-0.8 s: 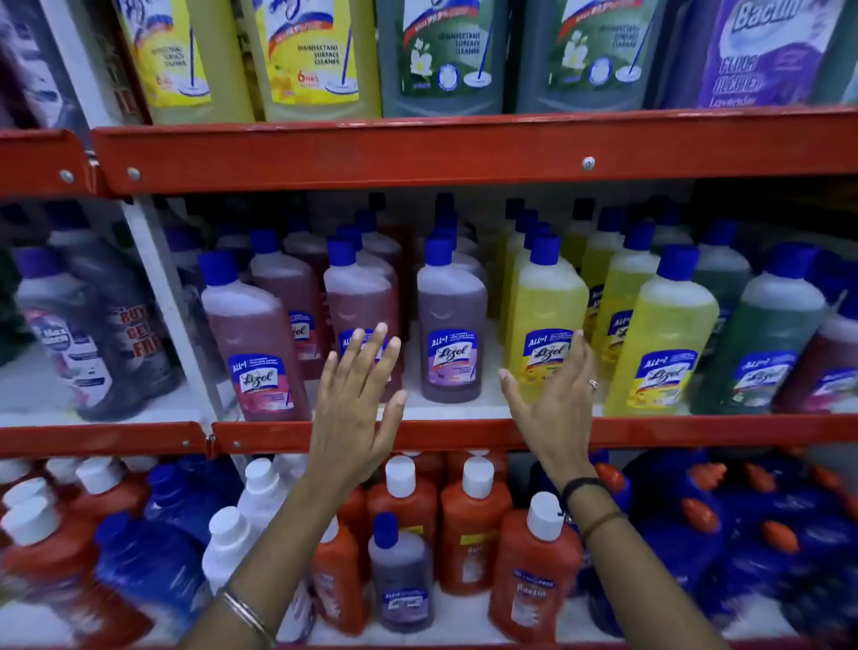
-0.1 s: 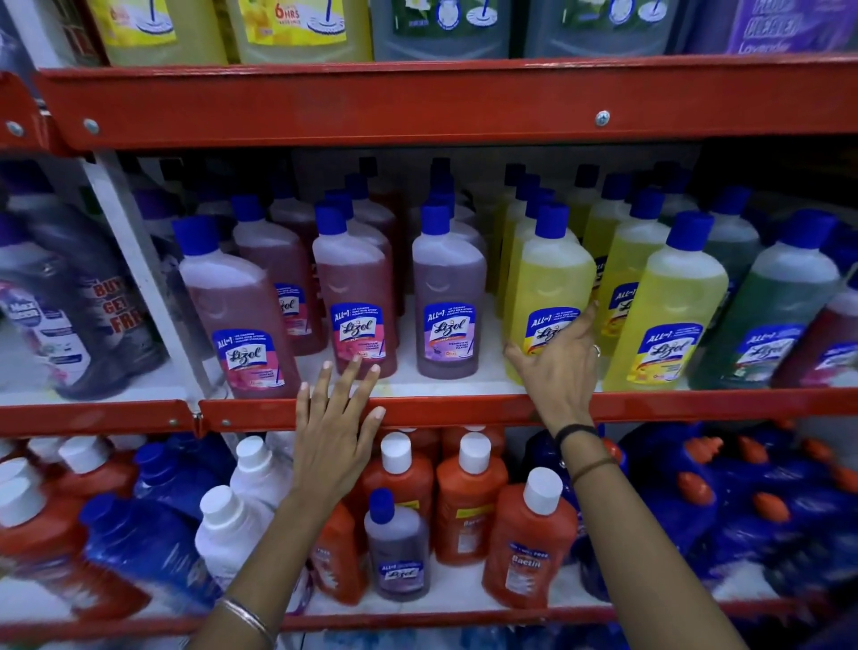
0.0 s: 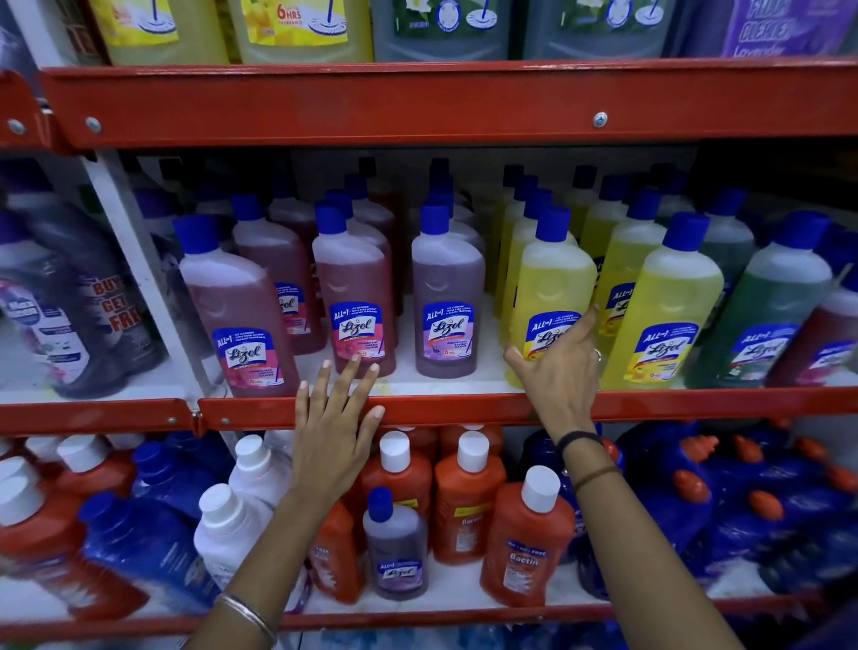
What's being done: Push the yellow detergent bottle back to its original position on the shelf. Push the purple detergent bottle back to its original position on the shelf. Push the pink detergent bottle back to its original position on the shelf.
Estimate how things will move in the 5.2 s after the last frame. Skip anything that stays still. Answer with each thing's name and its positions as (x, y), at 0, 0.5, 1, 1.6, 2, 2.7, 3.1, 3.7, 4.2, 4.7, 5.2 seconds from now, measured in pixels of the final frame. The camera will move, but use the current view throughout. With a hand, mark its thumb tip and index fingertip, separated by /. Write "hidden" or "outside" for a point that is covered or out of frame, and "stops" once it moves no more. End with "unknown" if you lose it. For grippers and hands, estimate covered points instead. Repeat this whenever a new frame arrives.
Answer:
pink Lizol bottle with blue cap: (354, 295) (354, 295) (354, 295) (354, 295) (354, 295) (354, 295) (353, 298) (347, 310) stops
left hand: (377, 405)/(371, 369) (374, 407)/(367, 371) (370, 413)/(360, 368) (375, 415)/(363, 369) (370, 419)/(359, 374) (300, 448)/(283, 397) (300, 448)/(281, 398) (306, 451)/(284, 398) (343, 382)/(309, 339) (297, 364)/(311, 335) (390, 360)/(404, 330)
right hand: (509, 344)/(598, 305) (510, 359)/(602, 318) (406, 338)/(482, 306) (413, 350)/(481, 331) (413, 360)/(488, 335) (310, 346)/(386, 303) (318, 341)/(397, 298) (311, 363)/(394, 314) (403, 352)/(391, 340) (405, 354)/(385, 344) (503, 349)/(497, 319)

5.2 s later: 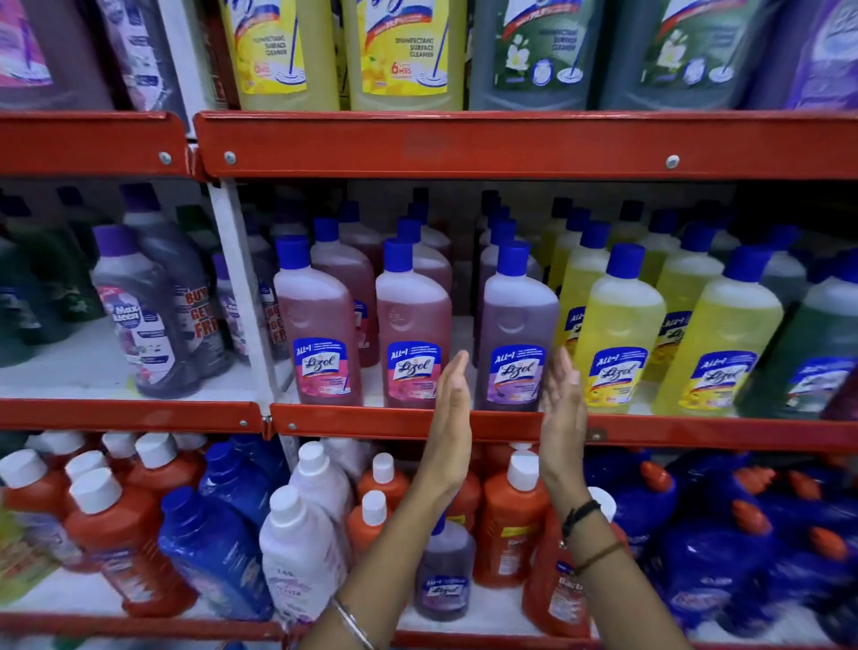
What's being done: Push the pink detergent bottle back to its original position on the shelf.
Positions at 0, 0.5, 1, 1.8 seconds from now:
left hand: (468, 373)/(469, 347) (473, 370)/(478, 339) (572, 374)/(580, 353) (606, 350)/(576, 331)
right hand: (572, 367)/(557, 341) (592, 370)/(546, 357) (694, 378)/(658, 350) (721, 365)/(643, 353)

